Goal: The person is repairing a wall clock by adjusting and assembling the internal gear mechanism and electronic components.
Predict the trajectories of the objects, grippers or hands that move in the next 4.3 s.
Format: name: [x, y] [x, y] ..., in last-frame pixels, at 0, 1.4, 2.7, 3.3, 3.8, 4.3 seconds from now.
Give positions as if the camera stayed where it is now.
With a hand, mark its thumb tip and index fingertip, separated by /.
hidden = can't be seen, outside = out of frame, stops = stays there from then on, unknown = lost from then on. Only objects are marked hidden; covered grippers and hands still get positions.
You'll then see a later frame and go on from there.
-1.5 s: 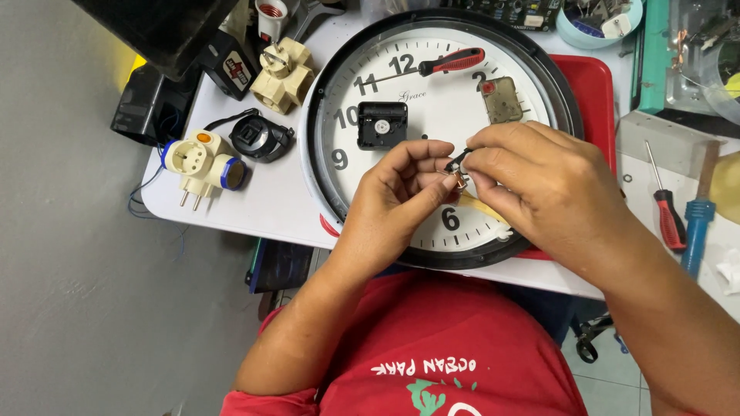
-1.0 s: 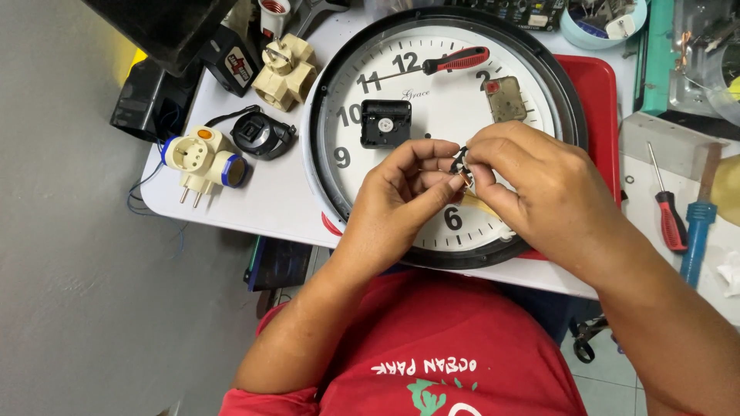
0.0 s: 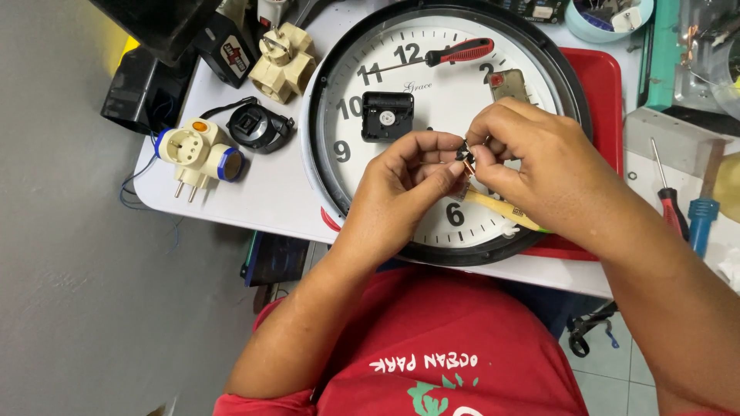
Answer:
clock gear mechanism with copper coil: [466, 157] [469, 159] [464, 157] [440, 129] [405, 112] [424, 110]
left hand: [459, 168]/[462, 147] [447, 166]/[460, 144] [443, 151]/[451, 144] [418, 126]/[426, 120] [382, 108]/[389, 101] [398, 104]/[406, 100]
right hand: [478, 154]/[475, 152] [491, 170]/[472, 121] [481, 181]/[470, 127] [591, 140]/[593, 105] [579, 191]/[577, 181] [508, 177]/[498, 160]

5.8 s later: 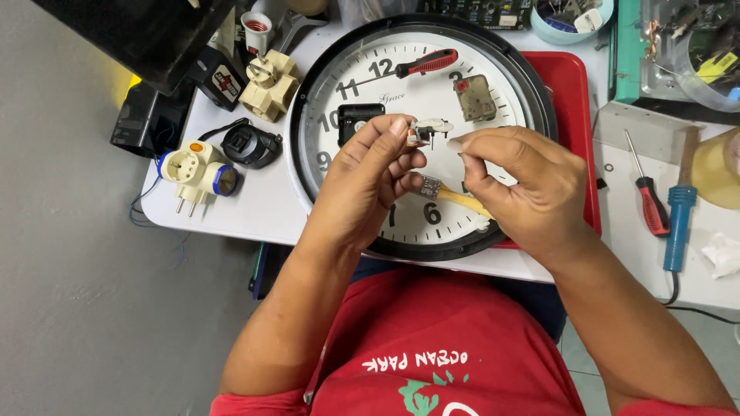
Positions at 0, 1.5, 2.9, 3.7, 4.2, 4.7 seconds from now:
clock gear mechanism with copper coil: [428, 132] [424, 137] [437, 144] [441, 144] [446, 146] [448, 148]
left hand: [401, 125]/[412, 128] [406, 127]/[419, 136] [416, 131]/[423, 136] [419, 134]/[422, 141] [423, 137]/[428, 144] [426, 139]/[428, 146]
right hand: [469, 149]/[465, 150] [460, 160]/[471, 142] [458, 157]/[470, 155] [461, 157]/[472, 154] [463, 155]/[475, 150] [466, 157]/[483, 145]

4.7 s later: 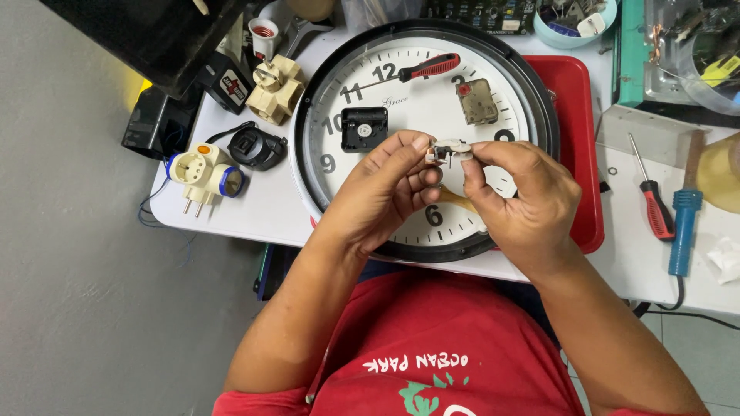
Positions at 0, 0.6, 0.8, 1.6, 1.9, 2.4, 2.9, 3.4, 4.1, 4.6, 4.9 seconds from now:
right hand: [465, 159]/[482, 148] [465, 168]/[486, 150] [467, 166]/[482, 150] [467, 166]/[467, 168] [471, 170]/[469, 172] [469, 170]/[469, 169] [481, 169]/[481, 157] [479, 169]/[476, 152] [471, 166]/[478, 159] [473, 166]/[483, 158] [474, 166]/[484, 157]

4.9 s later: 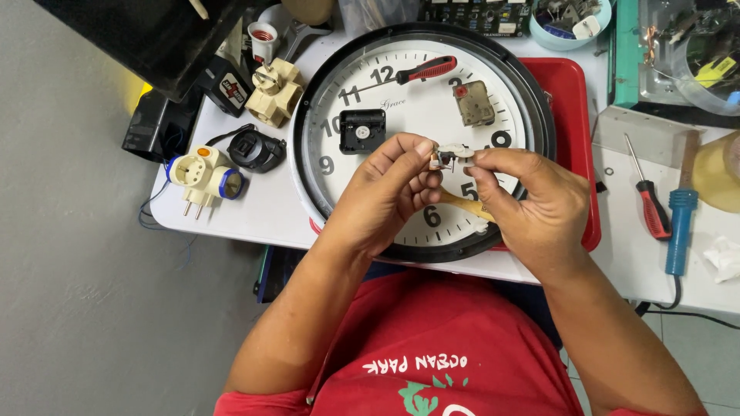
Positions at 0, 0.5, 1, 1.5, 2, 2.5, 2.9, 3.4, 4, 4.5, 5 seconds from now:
clock gear mechanism with copper coil: [450, 156] [451, 162] [453, 162] [453, 168] [455, 168] [456, 168] [458, 168] [458, 169] [459, 170] [451, 173] [452, 180]
small translucent white gear: [467, 162] [468, 162] [471, 162] [471, 165] [471, 166] [472, 166] [474, 167] [475, 167] [475, 168] [475, 195] [471, 195]
left hand: [428, 147]/[428, 154] [430, 151]/[432, 160] [431, 150]/[432, 162] [433, 157]/[433, 164] [433, 157]/[433, 162] [433, 157]/[435, 165] [437, 160]/[440, 162] [437, 160]/[440, 162] [438, 162]/[442, 164] [429, 167]/[437, 168] [435, 168]/[443, 176]
right hand: [471, 167]/[481, 158] [473, 171]/[479, 167] [476, 173]/[486, 165] [476, 176]/[482, 174] [480, 175]/[481, 174] [481, 173]/[485, 171] [476, 172]/[485, 173] [478, 174]/[485, 173] [480, 177]/[487, 176] [481, 196]/[477, 201] [481, 194]/[477, 195]

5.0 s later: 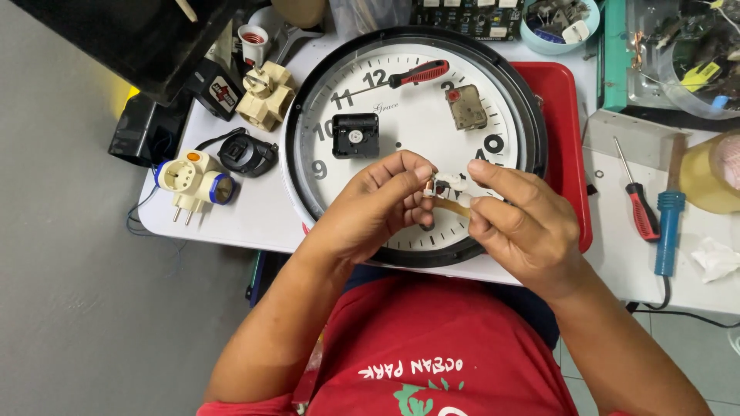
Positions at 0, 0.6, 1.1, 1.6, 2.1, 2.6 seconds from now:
small translucent white gear: [465, 200] [462, 195] [465, 190] [474, 191] [505, 177] [475, 172]
right hand: [474, 199]/[470, 200] [470, 194]/[470, 198] [472, 190]/[475, 192] [479, 193]/[479, 197] [514, 180]/[532, 174] [482, 188]/[483, 165]

